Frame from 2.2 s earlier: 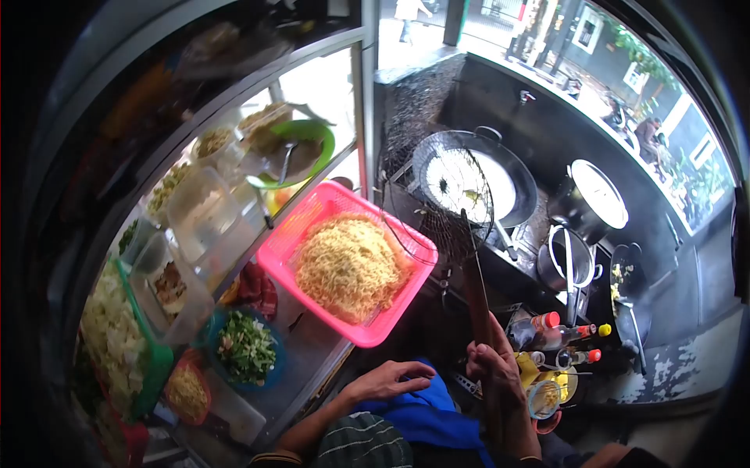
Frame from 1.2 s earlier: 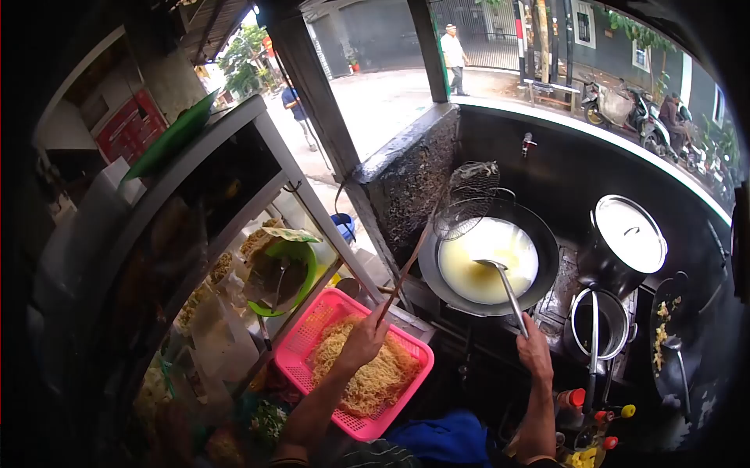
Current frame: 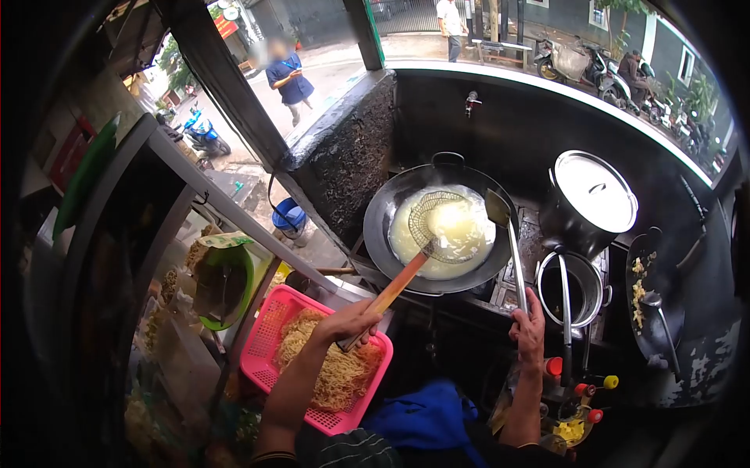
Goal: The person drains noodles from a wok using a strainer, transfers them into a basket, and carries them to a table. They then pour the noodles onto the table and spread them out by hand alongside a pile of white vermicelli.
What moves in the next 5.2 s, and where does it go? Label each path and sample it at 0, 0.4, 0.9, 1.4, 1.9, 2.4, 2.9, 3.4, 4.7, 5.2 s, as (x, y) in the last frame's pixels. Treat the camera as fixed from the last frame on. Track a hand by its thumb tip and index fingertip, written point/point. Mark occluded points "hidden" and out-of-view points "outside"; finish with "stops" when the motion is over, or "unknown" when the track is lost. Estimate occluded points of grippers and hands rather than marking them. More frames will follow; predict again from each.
wire skimmer with wooden handle: (422, 255) (429, 238) (408, 234) (388, 238) (384, 233) (383, 227) (396, 241) (406, 272) (442, 432) outside
long metal spatula: (513, 246) (525, 235) (508, 246) (496, 241) (506, 238) (484, 255) (458, 271) stops
left hand: (382, 315)/(381, 315) (377, 322)/(381, 321) (360, 330)/(367, 318) (360, 340)/(362, 335) (363, 344)/(365, 341) (362, 341)/(363, 344) (396, 350)/(400, 348) (384, 437)/(395, 423) outside outside
right hand: (516, 310)/(525, 289) (525, 308)/(535, 286) (515, 307)/(519, 288) (512, 314)/(513, 290) (506, 305)/(514, 284) (488, 315)/(497, 292) (437, 316)/(442, 295) (442, 385)/(445, 366) outside outside

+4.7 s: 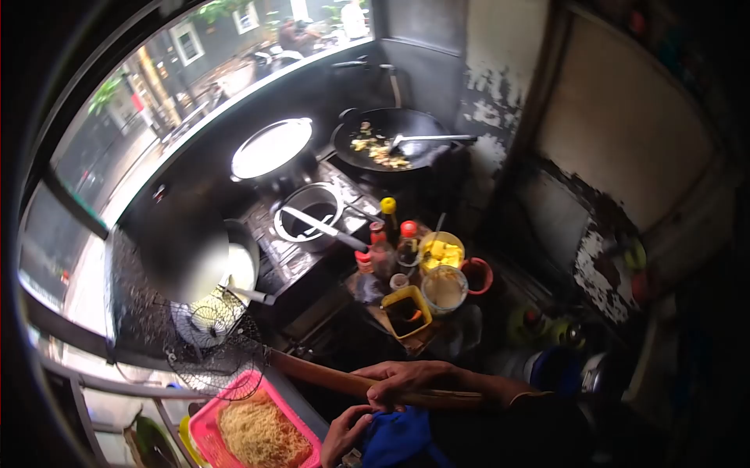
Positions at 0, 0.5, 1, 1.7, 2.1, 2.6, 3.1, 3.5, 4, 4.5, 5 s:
wire skimmer with wooden handle: (272, 357) (430, 326) (633, 277) hidden hidden hidden hidden hidden hidden hidden hidden
left hand: (376, 419)/(378, 411) (439, 426)/(443, 423) (562, 464)/(561, 448) (675, 381)/(667, 379) (599, 377)/(587, 374) unknown
right hand: (371, 396)/(342, 381) (503, 432)/(473, 403) (598, 406)/(585, 374) (706, 354)/(704, 348) (721, 341)/(719, 340) unknown

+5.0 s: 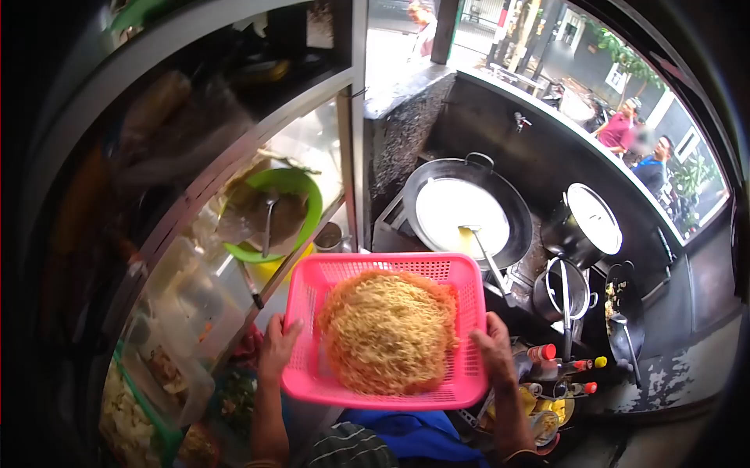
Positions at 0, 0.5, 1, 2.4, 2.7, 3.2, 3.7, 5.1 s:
pink plastic colander basket: (386, 331) (492, 217) (497, 186) (494, 187) (497, 179) (482, 203) (467, 248) (422, 283)
pile of yellow noodles: (387, 332) (490, 222) (496, 191) (493, 179) (496, 179) (484, 207) (466, 251) (417, 280)
left hand: (299, 323)/(290, 324) (418, 186)/(416, 199) (432, 154)/(435, 167) (426, 154)/(437, 164) (433, 152)/(438, 164) (419, 168)/(423, 182) (377, 273)/(381, 282) (346, 263)/(327, 267)
right hand: (472, 331)/(471, 324) (564, 220)/(558, 225) (560, 188)/(552, 197) (556, 183)/(545, 190) (564, 187)/(553, 193) (553, 181)/(543, 190) (535, 203)/(531, 213) (456, 236)/(450, 232)

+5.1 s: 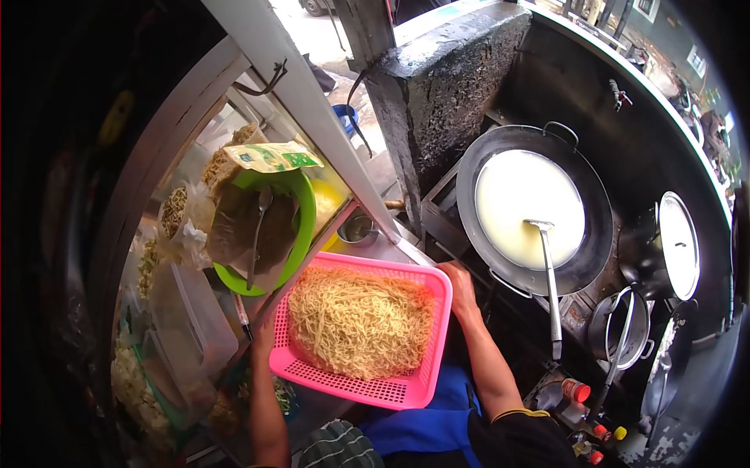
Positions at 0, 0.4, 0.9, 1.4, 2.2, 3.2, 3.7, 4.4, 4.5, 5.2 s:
pink plastic colander basket: (359, 330) (358, 331) (360, 329) (352, 330) (332, 350) (324, 453) outside outside outside outside
pile of yellow noodles: (359, 323) (358, 323) (359, 321) (348, 330) (330, 352) (326, 454) outside outside outside outside
left hand: (273, 306)/(271, 298) (273, 308)/(270, 300) (273, 308)/(273, 301) (273, 311)/(269, 305) (184, 310)/(178, 304) outside outside outside outside outside
right hand: (439, 275)/(437, 267) (444, 271)/(443, 267) (484, 306)/(487, 303) (435, 426)/(448, 421) (428, 344)/(437, 337) (368, 389)/(367, 371) (279, 453)/(280, 440) (287, 432)/(286, 428) (294, 429)/(293, 424) (258, 431)/(265, 425)

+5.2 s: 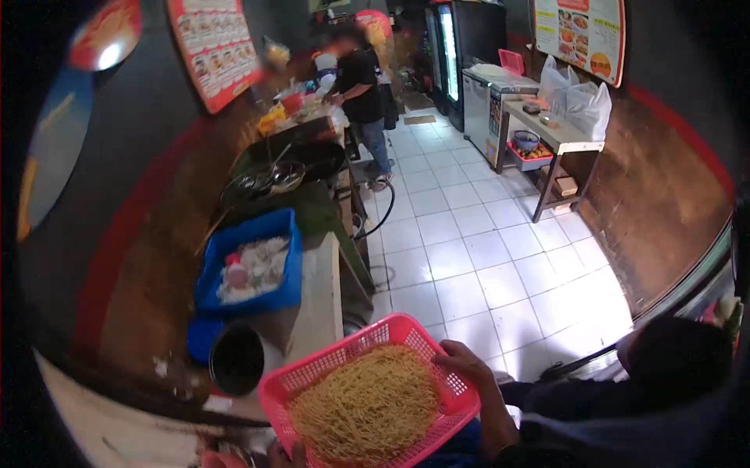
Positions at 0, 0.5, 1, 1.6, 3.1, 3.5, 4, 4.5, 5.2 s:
pink plastic colander basket: (369, 398) (412, 230) (437, 138) (463, 93) (519, 73) (517, 70) (516, 63) stops
pile of yellow noodles: (366, 406) (400, 285) (438, 185) (467, 129) (517, 79) (513, 76) (511, 73) stops
wooden chopsticks: hidden hidden hidden hidden (476, 58) (473, 63) (494, 69) (496, 68) (502, 69)
left hand: (294, 432)/(285, 442) (340, 265)/(332, 276) (393, 132)/(389, 137) (437, 85)/(435, 90) (484, 61)/(483, 60) (468, 61)/(468, 63) (489, 69)/(490, 70) (488, 66)/(491, 67) (495, 68)/(500, 70)
right hand: (433, 357)/(433, 357) (462, 202)/(464, 213) (480, 138)/(482, 145) (496, 100)/(497, 102) (529, 60)/(529, 60) (524, 55)/(526, 56) (523, 53)/(524, 54) (523, 53)/(526, 55) (527, 51)/(529, 51)

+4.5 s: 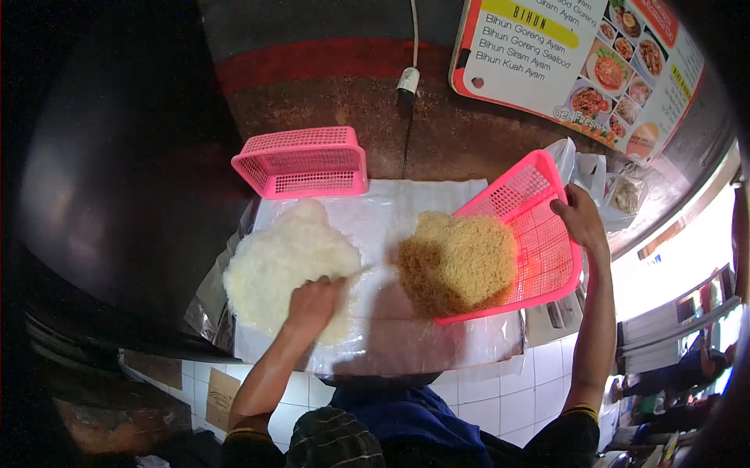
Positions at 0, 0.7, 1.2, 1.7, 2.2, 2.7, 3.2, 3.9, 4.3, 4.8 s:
pink plastic colander basket: (516, 240) (508, 221) (486, 210) (492, 196) (513, 179) (521, 198) (536, 218) (557, 228) (548, 199) (531, 179)
pile of yellow noodles: (457, 264) (455, 257) (454, 251) (439, 256) (443, 264) stops
wooden chopsticks: (356, 274) (393, 264) (450, 240) (409, 264) (428, 269) (411, 273) (390, 278) (400, 236) (455, 301) (433, 278)
left hand: (322, 291)/(328, 282) (372, 287)/(382, 271) (426, 263)/(437, 247) (393, 274)/(413, 261) (418, 278)/(424, 272) (410, 241)/(412, 245) (365, 290)/(378, 281) (394, 237)/(388, 238) (447, 302)/(447, 302) (405, 218)/(402, 220)
right hand: (555, 202)/(563, 203) (543, 170)/(547, 162) (499, 155)/(501, 147) (520, 138)/(517, 130) (547, 151)/(544, 145) (566, 205)/(570, 203) (590, 242)/(595, 242) (611, 267)/(620, 268) (607, 235)/(617, 239) (591, 222)/(602, 225)

